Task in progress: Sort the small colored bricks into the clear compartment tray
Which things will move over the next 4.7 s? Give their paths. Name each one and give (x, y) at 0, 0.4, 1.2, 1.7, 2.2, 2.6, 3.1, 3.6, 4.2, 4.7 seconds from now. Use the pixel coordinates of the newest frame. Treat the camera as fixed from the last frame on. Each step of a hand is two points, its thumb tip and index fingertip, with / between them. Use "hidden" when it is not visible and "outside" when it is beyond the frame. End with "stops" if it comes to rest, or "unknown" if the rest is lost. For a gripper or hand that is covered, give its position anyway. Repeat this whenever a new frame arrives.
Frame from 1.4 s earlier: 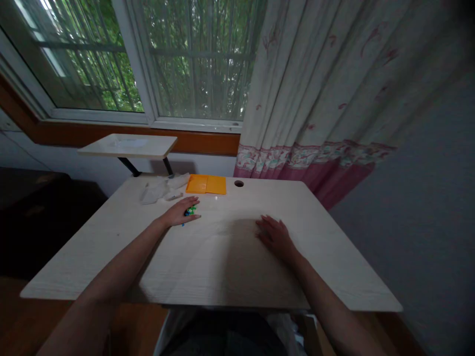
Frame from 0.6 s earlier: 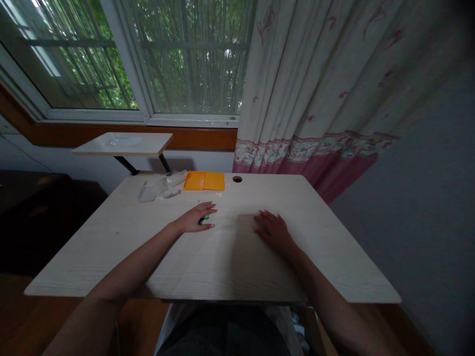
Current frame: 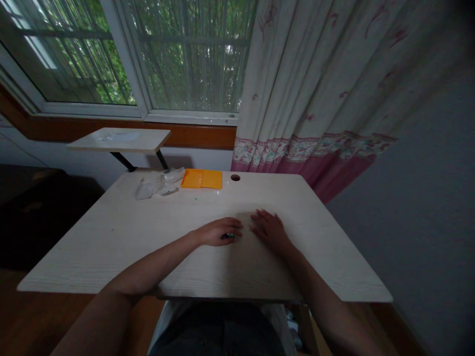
orange hinged plastic case: (202, 179) (202, 179) (202, 179) (202, 179) (202, 179) (202, 178) (203, 179) (211, 184) (257, 192) (263, 193)
clear flat hinged box: (174, 176) (174, 176) (174, 176) (174, 176) (174, 176) (174, 176) (179, 174) (182, 175) (224, 187) (234, 190)
clear rounded hinged box: (146, 188) (146, 188) (146, 188) (146, 188) (139, 186) (138, 185) (145, 185) (153, 187) (192, 190) (199, 190)
left hand: (236, 241)/(244, 238) (235, 233)/(240, 230) (229, 229)/(236, 222) (205, 200)/(208, 193) (170, 193)/(162, 180) (171, 194)/(164, 178) (175, 191)/(171, 179) (184, 191)/(182, 184) (209, 206)/(216, 197) (220, 208)/(222, 192)
right hand: (254, 227)/(253, 217) (254, 227)/(253, 217) (254, 227)/(252, 217) (240, 208)/(234, 201) (221, 192)/(216, 183) (219, 191)/(215, 186) (223, 191)/(218, 192) (234, 196)/(229, 196) (280, 203)/(277, 204) (258, 192)/(254, 187)

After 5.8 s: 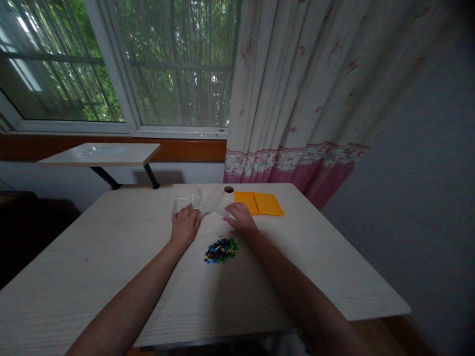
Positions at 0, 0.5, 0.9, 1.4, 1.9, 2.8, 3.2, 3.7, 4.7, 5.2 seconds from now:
clear flat hinged box: (223, 205) (222, 204) (222, 204) (222, 204) (222, 204) (233, 203) (231, 207) stops
small clear hinged box: hidden (202, 207) (201, 208) (201, 208) (201, 208) (201, 208) (208, 210) (209, 212) (159, 190) (169, 182)
clear rounded hinged box: (183, 206) (174, 206) (172, 206) (172, 208) (172, 207) (173, 206) (184, 205) (186, 208) hidden hidden
left hand: (200, 218)/(198, 214) (195, 218)/(194, 211) (195, 218)/(193, 211) (194, 219)/(192, 212) (194, 219)/(193, 212) (194, 219)/(193, 212) (201, 222)/(201, 213) (203, 225)/(206, 218) (155, 206)/(161, 199) (170, 201)/(174, 192)
right hand: (224, 217)/(224, 210) (240, 210)/(242, 204) (261, 211)/(259, 208) (248, 208)/(250, 213) (243, 209)/(237, 202) (236, 209)/(239, 213) (239, 209)/(243, 218) stops

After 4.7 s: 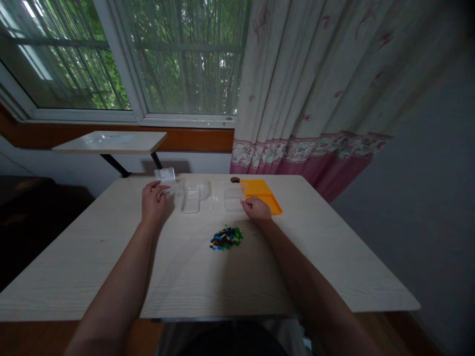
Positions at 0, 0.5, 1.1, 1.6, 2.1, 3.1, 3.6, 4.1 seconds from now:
small clear hinged box: (166, 179) (176, 171) (219, 200) stops
clear rounded hinged box: hidden hidden hidden hidden (186, 198) (175, 198) (168, 200) (172, 200)
left hand: (163, 195)/(168, 188) (176, 189)/(180, 181) (217, 213)/(218, 203) (215, 214)/(221, 209) (208, 205)/(210, 194) (202, 200)/(201, 198) (198, 201)/(200, 198) (198, 206)/(201, 204)
right hand: (242, 201)/(246, 210) (242, 201)/(246, 209) (248, 199)/(250, 207) (248, 199)/(250, 207) (252, 199)/(253, 207) (252, 198)/(253, 207) (241, 200)/(241, 197) (230, 210)/(229, 209)

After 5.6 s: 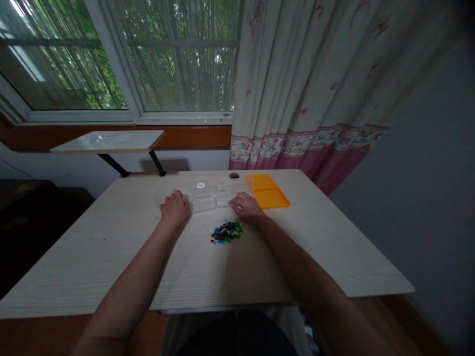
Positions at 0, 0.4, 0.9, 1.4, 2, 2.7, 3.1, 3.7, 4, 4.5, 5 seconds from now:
orange hinged plastic case: (267, 191) (267, 191) (267, 191) (273, 190) (279, 190) stops
clear flat hinged box: (241, 190) (241, 190) (242, 189) (249, 193) (254, 194) stops
small clear hinged box: (224, 195) (225, 195) (235, 194) stops
clear rectangular hinged box: (203, 197) (203, 197) (203, 197) (209, 197) (216, 196) stops
clear rounded hinged box: (166, 197) (174, 196) (183, 195) (188, 195) (193, 194) (195, 193) (194, 193) (194, 195) (192, 199) stops
left hand: (185, 202)/(181, 198) (179, 199)/(181, 202) (189, 202)/(188, 208) (200, 203)/(195, 209) (207, 201)/(202, 207) (206, 203)/(202, 207) (205, 203)/(201, 208) (207, 200)/(200, 197) (222, 245)/(219, 224) (232, 242)/(227, 222) (230, 224)/(226, 220)
right hand: (232, 206)/(229, 205) (232, 206)/(229, 205) (239, 199)/(234, 197) (263, 195)/(266, 190) (266, 198)/(264, 194) (264, 201)/(262, 197) (264, 196)/(262, 193) (267, 186)/(261, 186) (242, 220)/(234, 211) (239, 233)/(231, 225) (235, 223)/(231, 221)

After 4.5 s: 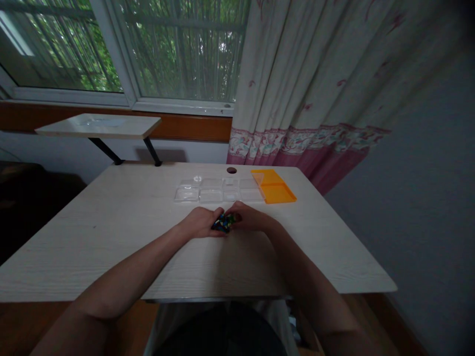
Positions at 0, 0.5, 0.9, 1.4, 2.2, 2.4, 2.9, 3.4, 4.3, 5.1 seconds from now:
left hand: (225, 236)/(221, 216) (224, 218)/(221, 214) (220, 210)/(220, 213) (219, 209)/(223, 211) (220, 209)/(223, 212) (220, 210)/(223, 212) (219, 210)/(222, 212) (219, 206)/(224, 209) stops
right hand: (233, 228)/(225, 219) (230, 217)/(226, 215) (232, 216)/(227, 213) (233, 232)/(229, 231) (231, 233)/(229, 234) (233, 231)/(229, 231) (231, 202)/(233, 203) (223, 204)/(223, 206) stops

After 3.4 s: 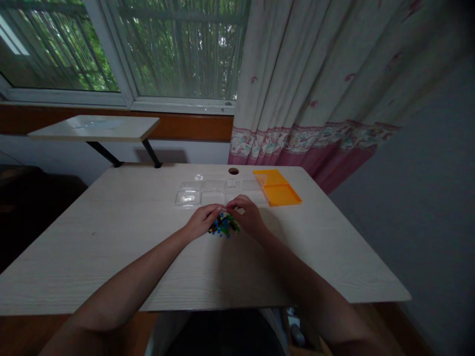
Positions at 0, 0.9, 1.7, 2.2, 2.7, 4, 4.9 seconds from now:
left hand: (221, 210)/(226, 213) (220, 209)/(220, 217) (218, 208)/(219, 214) (217, 205)/(216, 209) (219, 207)/(216, 209) (236, 243)/(233, 219) (217, 205)/(217, 208)
right hand: (225, 208)/(225, 210) (226, 213)/(221, 209) (227, 210)/(223, 208) (245, 196)/(244, 197) (241, 197)/(240, 197) stops

